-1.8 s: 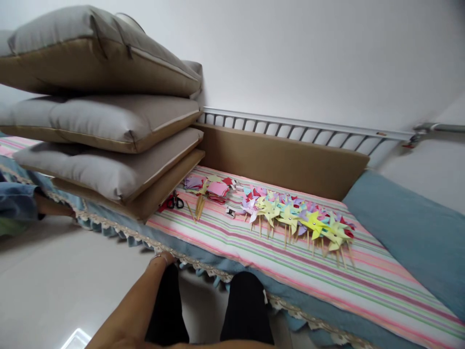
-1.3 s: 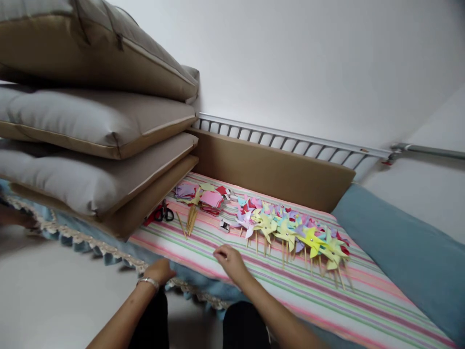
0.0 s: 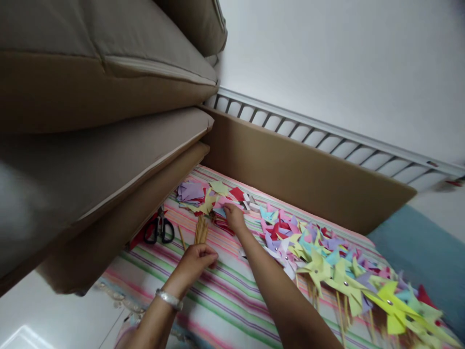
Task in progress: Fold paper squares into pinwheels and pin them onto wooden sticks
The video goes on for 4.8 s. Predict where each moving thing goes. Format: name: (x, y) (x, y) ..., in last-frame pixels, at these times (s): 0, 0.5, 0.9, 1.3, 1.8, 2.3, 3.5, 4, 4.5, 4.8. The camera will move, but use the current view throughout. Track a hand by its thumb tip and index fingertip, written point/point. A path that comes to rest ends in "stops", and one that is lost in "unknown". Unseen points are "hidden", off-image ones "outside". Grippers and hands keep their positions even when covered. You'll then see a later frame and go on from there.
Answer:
pink paper square: (226, 203) (213, 241) (215, 241) (223, 243) (220, 251) (210, 242) (214, 249) (214, 249) (220, 260) (224, 257)
left hand: (218, 255)/(218, 258) (206, 234)/(215, 235) (214, 238)/(217, 233) (223, 241)/(224, 237) (226, 242)/(226, 237) (214, 240)/(214, 235) (226, 247)/(224, 244) (230, 252)/(226, 248) (230, 260)/(226, 251) (233, 258)/(231, 255)
right hand: (225, 206)/(221, 205) (224, 252)/(213, 249) (235, 254)/(226, 243) (242, 248)/(242, 236) (236, 254)/(237, 238) (224, 262)/(214, 258) (224, 254)/(225, 256) (225, 253)/(227, 255) (230, 258)/(236, 237) (235, 254)/(239, 237)

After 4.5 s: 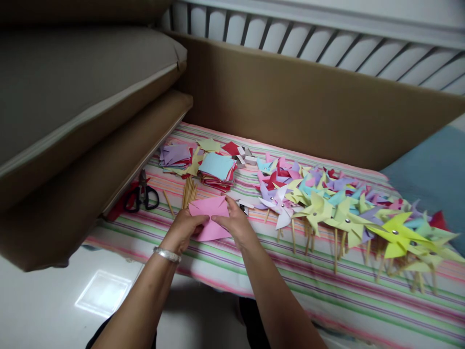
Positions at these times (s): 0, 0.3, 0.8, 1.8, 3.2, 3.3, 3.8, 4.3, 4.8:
pink paper square: (211, 217) (215, 213) (199, 207) (207, 209) (219, 229) (221, 222) (216, 213) (198, 206) (201, 210)
left hand: (213, 217)/(211, 209) (216, 215)/(214, 212) (197, 205)/(197, 204) (209, 214)/(209, 212) (216, 225)/(213, 224) (213, 216)/(213, 211) (218, 213)/(217, 210) (195, 204)/(194, 202) (203, 210)/(204, 205)
right hand: (213, 215)/(222, 194) (217, 210)/(223, 193) (219, 212)/(218, 194) (210, 217)/(212, 218) (219, 227)/(217, 201) (221, 220)/(222, 197) (217, 210)/(223, 192) (218, 218)/(210, 208) (213, 219)/(210, 219)

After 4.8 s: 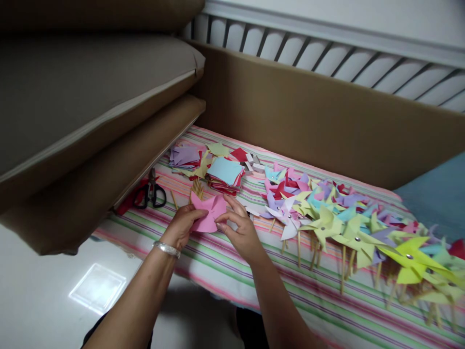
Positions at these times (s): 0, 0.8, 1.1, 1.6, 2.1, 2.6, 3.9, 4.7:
pink paper square: (208, 212) (212, 215) (213, 217) (214, 218) (225, 235) (229, 221) (204, 209) (207, 212)
left hand: (211, 212)/(211, 208) (215, 216)/(216, 212) (219, 219)/(220, 215) (221, 221)/(221, 218) (224, 237)/(223, 238) (226, 217)/(226, 212) (206, 206)/(206, 205) (212, 212)/(211, 210)
right hand: (220, 223)/(216, 223) (219, 222)/(217, 222) (221, 220)/(220, 221) (222, 222)/(221, 222) (230, 234)/(221, 213) (233, 217)/(240, 196) (222, 221)/(215, 219) (219, 223)/(215, 223)

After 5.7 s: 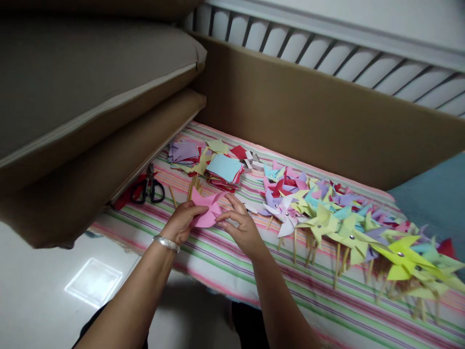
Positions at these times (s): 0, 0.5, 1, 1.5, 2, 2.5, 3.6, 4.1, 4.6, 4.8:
pink paper square: (207, 208) (212, 212) (213, 213) (213, 214) (207, 205) (213, 213) (216, 214) (215, 213) stops
left hand: (213, 208)/(211, 205) (217, 214)/(218, 209) (219, 215)/(219, 213) (220, 214)/(218, 214) (209, 205)/(207, 204) (216, 213)/(214, 213) (220, 216)/(214, 215) unknown
right hand: (219, 222)/(215, 221) (219, 216)/(218, 218) (219, 216)/(220, 219) (222, 215)/(220, 217) (256, 217)/(250, 217) (245, 215)/(241, 216) (239, 213)/(238, 213) (241, 212)/(241, 213) (248, 216)/(243, 209) (249, 217)/(243, 214)

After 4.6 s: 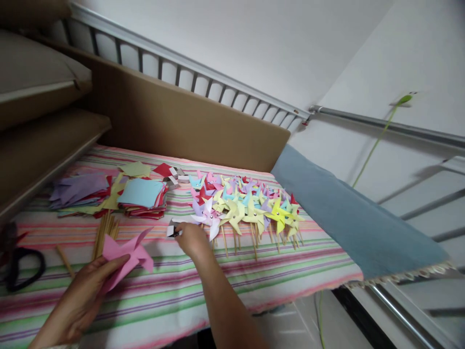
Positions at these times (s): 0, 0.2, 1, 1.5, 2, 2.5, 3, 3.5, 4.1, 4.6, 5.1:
pink paper square: (129, 256) (128, 256) (128, 257) (127, 257) (111, 255) (93, 252) (102, 254) (107, 257) (110, 256) (124, 252) (128, 256)
right hand: (179, 237)/(174, 232) (180, 237)/(175, 237) (178, 231)/(175, 231) (179, 233)/(175, 233) (153, 266)/(152, 268) (150, 268)/(142, 272) (149, 266)/(142, 268) (155, 257)/(145, 263) (154, 261)/(147, 265) (141, 255)/(139, 256) (140, 256)/(138, 256)

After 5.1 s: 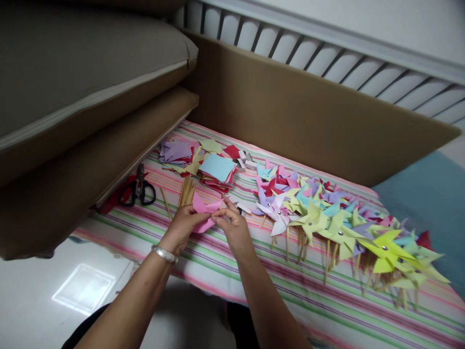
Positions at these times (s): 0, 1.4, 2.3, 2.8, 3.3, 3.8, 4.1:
pink paper square: (206, 212) (208, 215) (207, 215) (208, 215) (207, 216) (195, 209) (134, 186)
left hand: (213, 213)/(213, 208) (215, 216)/(215, 214) (214, 216)/(213, 212) (213, 216)/(214, 211) (213, 215)/(213, 211) (195, 209)/(194, 205) (139, 189)/(131, 186)
right hand: (214, 217)/(213, 216) (213, 217)/(216, 217) (211, 216)/(215, 216) (212, 217)/(216, 215) (212, 216)/(218, 212) (210, 213)/(216, 194) (185, 216)/(178, 213)

